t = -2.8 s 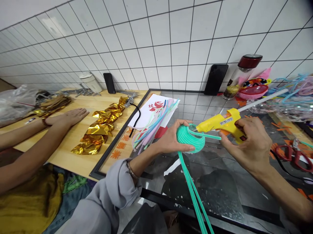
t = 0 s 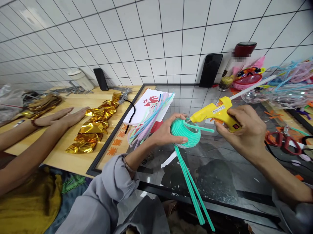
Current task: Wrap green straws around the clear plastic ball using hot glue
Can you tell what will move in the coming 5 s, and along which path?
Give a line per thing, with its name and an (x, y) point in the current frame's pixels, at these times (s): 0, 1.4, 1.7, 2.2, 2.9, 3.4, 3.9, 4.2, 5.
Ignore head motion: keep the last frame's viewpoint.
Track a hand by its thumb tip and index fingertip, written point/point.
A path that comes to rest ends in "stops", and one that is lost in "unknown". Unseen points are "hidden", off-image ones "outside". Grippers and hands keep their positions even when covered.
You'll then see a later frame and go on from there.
yellow hot glue gun: (215, 112) (222, 119) stops
left hand: (188, 143)/(185, 122) (186, 144)/(189, 124) (187, 146)/(191, 125) (187, 147)/(191, 126) (187, 147)/(192, 126) (187, 148)/(191, 127) (184, 127)/(189, 128) (187, 129)/(189, 128) (185, 129)/(186, 127)
right hand: (217, 120)/(220, 117) (194, 138)/(194, 127) (198, 134)/(192, 134) (195, 139)/(191, 134) (200, 134)/(190, 136) (198, 135)/(188, 135) (198, 137)/(184, 136) (197, 137)/(185, 138) (195, 139)/(192, 141)

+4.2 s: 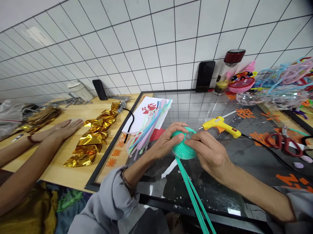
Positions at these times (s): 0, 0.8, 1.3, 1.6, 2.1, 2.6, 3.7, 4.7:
left hand: (185, 136)/(188, 135) (183, 136)/(184, 134) (184, 136)/(184, 133) (183, 136)/(184, 133) (184, 136)/(184, 133) (182, 133)/(184, 133) (187, 147)/(184, 133) (188, 149)/(185, 130)
right hand: (196, 144)/(184, 146) (194, 147)/(191, 148) (200, 144)/(190, 146) (199, 143)/(189, 148) (201, 145)/(187, 149) (198, 147)/(187, 149) (199, 146)/(186, 142) (200, 145)/(179, 137)

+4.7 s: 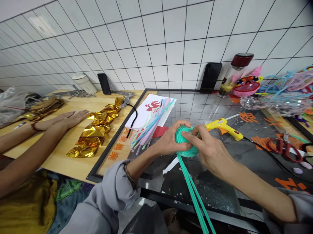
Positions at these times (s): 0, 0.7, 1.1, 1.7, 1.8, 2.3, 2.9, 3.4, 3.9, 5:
left hand: (191, 147)/(189, 129) (190, 146)/(189, 132) (190, 147)/(188, 131) (191, 146)/(189, 132) (191, 146)/(189, 132) (191, 146)/(189, 131) (190, 143)/(188, 131) (190, 145)/(188, 131) (189, 147)/(188, 132) (191, 157)/(191, 130)
right hand: (203, 145)/(184, 136) (201, 144)/(183, 135) (199, 141)/(181, 137) (200, 141)/(181, 133) (201, 140)/(182, 131) (195, 143)/(193, 144) (195, 143)/(194, 148) (193, 143)/(192, 145) (197, 138)/(183, 139) (198, 137)/(182, 137)

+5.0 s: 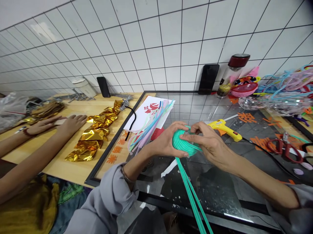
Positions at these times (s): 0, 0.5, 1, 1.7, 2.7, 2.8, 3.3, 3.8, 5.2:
yellow hot glue gun: (222, 127) (222, 127) (218, 127) (219, 119) stops
left hand: (189, 159)/(189, 131) (189, 158)/(190, 132) (188, 152)/(185, 128) (188, 144)/(181, 124) (194, 151)/(189, 130) (194, 151)/(189, 129) (193, 150)/(189, 129) (192, 150)/(189, 130) (191, 153)/(190, 130)
right hand: (196, 139)/(180, 139) (204, 125)/(193, 120) (216, 130)/(226, 127) (220, 125)/(226, 120) (216, 129)/(222, 123) (216, 129)/(222, 123) (216, 128)/(223, 122) (217, 129)/(224, 124) (217, 130)/(224, 125)

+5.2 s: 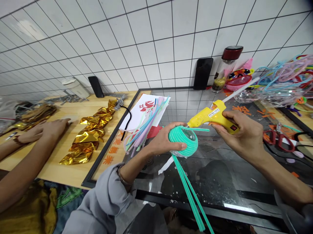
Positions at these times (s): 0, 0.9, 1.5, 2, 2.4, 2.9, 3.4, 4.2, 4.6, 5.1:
yellow hot glue gun: (213, 115) (213, 115) (213, 117) (214, 121) (218, 121) stops
left hand: (187, 148)/(185, 126) (187, 149)/(185, 127) (186, 150)/(186, 127) (184, 151)/(188, 128) (186, 153)/(191, 129) (186, 153)/(191, 129) (186, 153)/(189, 129) (187, 152)/(187, 129) (186, 152)/(187, 130) (186, 152)/(187, 134)
right hand: (212, 124)/(218, 119) (213, 124)/(219, 120) (212, 123)/(213, 122) (215, 123)/(218, 119) (201, 146)/(196, 134) (207, 142)/(194, 137) (205, 143)/(193, 139) (202, 145)/(192, 143) stops

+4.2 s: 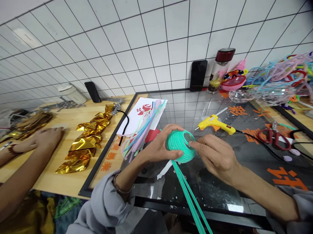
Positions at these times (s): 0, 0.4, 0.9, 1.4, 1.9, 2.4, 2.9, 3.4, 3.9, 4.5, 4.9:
left hand: (184, 155)/(184, 132) (184, 155)/(184, 133) (184, 155)/(184, 137) (184, 155)/(186, 137) (184, 155)/(187, 139) (184, 155)/(182, 137) (184, 155)/(183, 140) (184, 155)/(185, 140) (182, 156)/(184, 142) (180, 152)/(182, 138) (182, 159)/(180, 137)
right hand: (200, 147)/(189, 146) (200, 147)/(188, 147) (199, 147)/(188, 147) (198, 147)/(189, 147) (197, 148)/(188, 147) (198, 148)/(189, 148) (198, 148)/(188, 148) (197, 148)/(187, 148) (197, 140)/(190, 129) (184, 160)/(182, 130) (184, 155)/(178, 130)

